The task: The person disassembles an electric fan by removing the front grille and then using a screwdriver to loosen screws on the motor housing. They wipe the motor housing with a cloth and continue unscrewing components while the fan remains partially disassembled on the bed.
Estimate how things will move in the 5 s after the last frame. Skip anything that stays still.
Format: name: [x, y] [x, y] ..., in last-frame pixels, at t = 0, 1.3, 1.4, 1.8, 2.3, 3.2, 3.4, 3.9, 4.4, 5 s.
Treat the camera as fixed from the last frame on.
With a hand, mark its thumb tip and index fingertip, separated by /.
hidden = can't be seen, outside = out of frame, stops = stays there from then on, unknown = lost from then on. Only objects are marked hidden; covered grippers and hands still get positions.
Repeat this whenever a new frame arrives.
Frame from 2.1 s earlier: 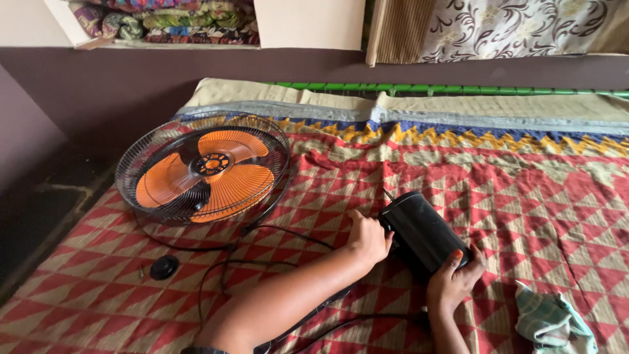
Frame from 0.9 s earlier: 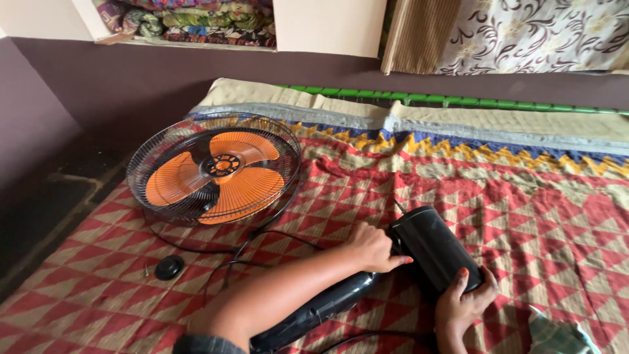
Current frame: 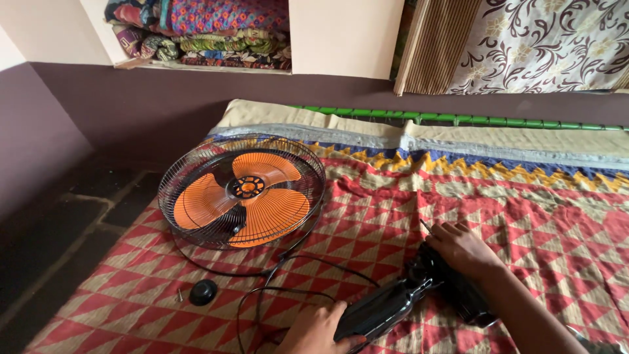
black fan motor housing with stand arm: [425, 278] [422, 278] [423, 273] [433, 268] [442, 268] [454, 310] [457, 314] [457, 323] stops
left hand: [359, 340]/[342, 305] [340, 336]/[326, 296] [337, 338]/[325, 299] [319, 316]/[326, 288] [320, 263]/[334, 253] [351, 300]/[356, 259] [409, 316]/[408, 285] [438, 323]/[439, 301] [445, 323]/[443, 301] [441, 316]/[444, 299]
right hand: [441, 249]/[427, 236] [440, 235]/[458, 219] [442, 236]/[460, 224] [488, 246]/[510, 215] [518, 320]/[570, 279] [543, 318]/[537, 302] [546, 321]/[536, 305] [550, 326]/[536, 310] [545, 323]/[536, 309] [550, 330]/[549, 318]

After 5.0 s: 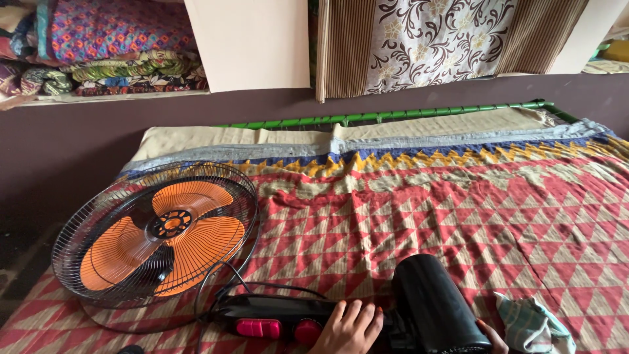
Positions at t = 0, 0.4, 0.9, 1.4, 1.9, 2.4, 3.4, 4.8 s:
black fan motor housing with stand arm: [393, 329] [392, 328] [385, 323] [366, 267] [365, 253] [356, 250] [325, 230] [329, 240]
left hand: [378, 330]/[378, 312] [377, 329]/[377, 313] outside/[344, 300] [323, 309]/[310, 263] [337, 302]/[314, 273] [333, 294]/[310, 269] [317, 283]/[299, 264] [318, 269]/[292, 268]
right hand: [476, 315]/[474, 304] [474, 316]/[473, 302] [452, 344]/[486, 313] [417, 243]/[443, 218] [415, 206]/[428, 195] [364, 285]/[363, 261] [327, 247]/[335, 235] [335, 281]/[339, 272]

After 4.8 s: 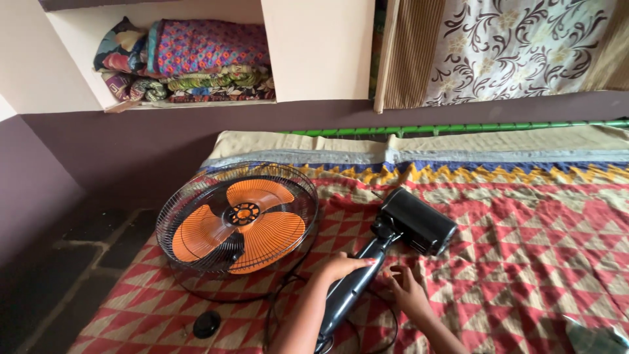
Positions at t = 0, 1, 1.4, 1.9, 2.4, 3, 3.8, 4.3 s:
black fan motor housing with stand arm: [384, 236] [466, 245] [454, 245] [453, 221] [451, 231] [426, 233] [421, 224] [421, 224]
teal and white checked cloth: [596, 337] [596, 337] [596, 337] [596, 337] [596, 337] [596, 337] [596, 337] outside
left hand: [373, 262]/[346, 260] [480, 279]/[458, 269] [427, 219]/[405, 194] [405, 227]/[384, 222] [397, 209]/[368, 205] [375, 238]/[355, 234] [358, 248]/[350, 238] [353, 257]/[350, 259]
right hand: [388, 276]/[392, 269] [507, 299]/[495, 262] [482, 285]/[496, 253] [503, 245]/[484, 209] [490, 265]/[486, 231] [456, 253]/[451, 219] [479, 286]/[469, 269] [624, 322]/outside

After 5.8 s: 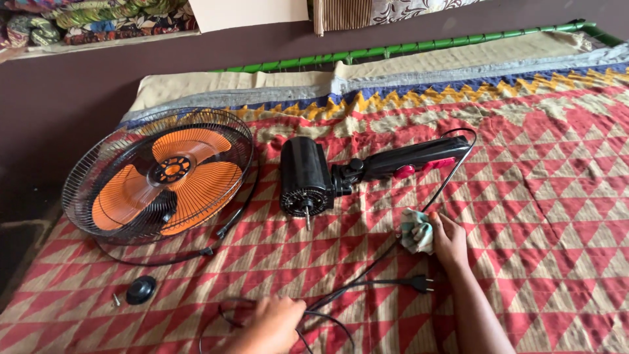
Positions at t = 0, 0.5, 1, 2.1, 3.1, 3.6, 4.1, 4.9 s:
black fan motor housing with stand arm: [352, 171] [352, 171] [352, 171] [344, 173] [329, 165] [331, 167] stops
black power cord with plug: [329, 298] [395, 129] [387, 103] [381, 118] stops
teal and white checked cloth: [417, 231] [467, 208] [459, 202] [415, 210] [305, 170] [312, 194] [319, 203] [337, 211]
left hand: [292, 329]/[297, 314] [405, 143]/[404, 150] [394, 94]/[357, 108] [267, 196]/[280, 177] [282, 194]/[280, 172] stops
right hand: [435, 216]/[429, 217] [506, 223]/[486, 214] [492, 210]/[471, 209] [423, 215]/[430, 200] [319, 199]/[310, 175] [328, 216]/[318, 198] [333, 218]/[323, 197] [351, 223]/[347, 202]

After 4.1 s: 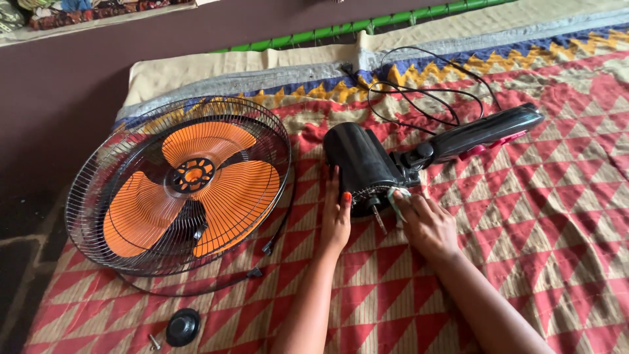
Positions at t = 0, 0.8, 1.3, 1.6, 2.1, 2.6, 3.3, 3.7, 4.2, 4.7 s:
teal and white checked cloth: [399, 202] [416, 209] [392, 200] [397, 203] [384, 213] [348, 221] [350, 211] [350, 222] [346, 214] [347, 229]
left hand: [349, 193]/[337, 167] [348, 192]/[337, 166] [344, 192]/[332, 167] [321, 191]/[331, 166] [306, 190]/[333, 166] [300, 193]/[333, 167] [302, 195]/[331, 169] [306, 197]/[333, 170] [302, 196]/[334, 171] [340, 202]/[335, 177]
right hand: [407, 216]/[397, 193] [427, 220]/[420, 195] [395, 218]/[393, 195] [392, 223]/[395, 200] [374, 229]/[385, 205] [337, 237]/[337, 228] [341, 235]/[347, 224] [344, 243]/[349, 232] [342, 236]/[346, 218] [345, 250]/[346, 227]

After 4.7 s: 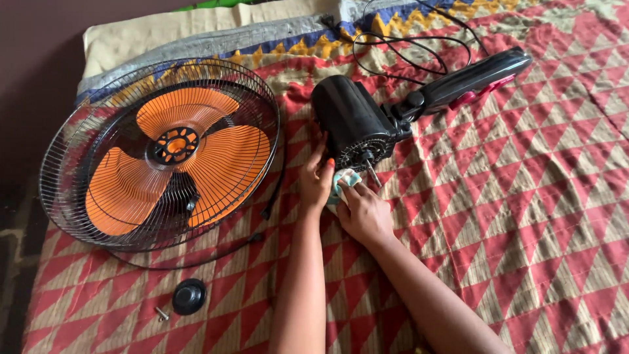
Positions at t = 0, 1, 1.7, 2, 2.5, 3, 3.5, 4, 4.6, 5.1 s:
teal and white checked cloth: [343, 183] [354, 203] [456, 214] stops
yellow-handled screwdriver: hidden outside outside [417, 289] [378, 201] [363, 181] [360, 178] [368, 174] [373, 172] [365, 171]
left hand: [334, 157]/[326, 132] [343, 165]/[330, 153] [310, 163]/[316, 150] [313, 164]/[317, 153] [321, 163]/[318, 152] stops
right hand: [342, 204]/[342, 182] [349, 216]/[350, 197] [421, 339]/[411, 313] [420, 291]/[424, 279] [383, 218]/[398, 209] [373, 201]/[369, 189] [372, 202]/[365, 181] [387, 199]/[372, 178] [383, 191]/[380, 175] [376, 194]/[370, 176]

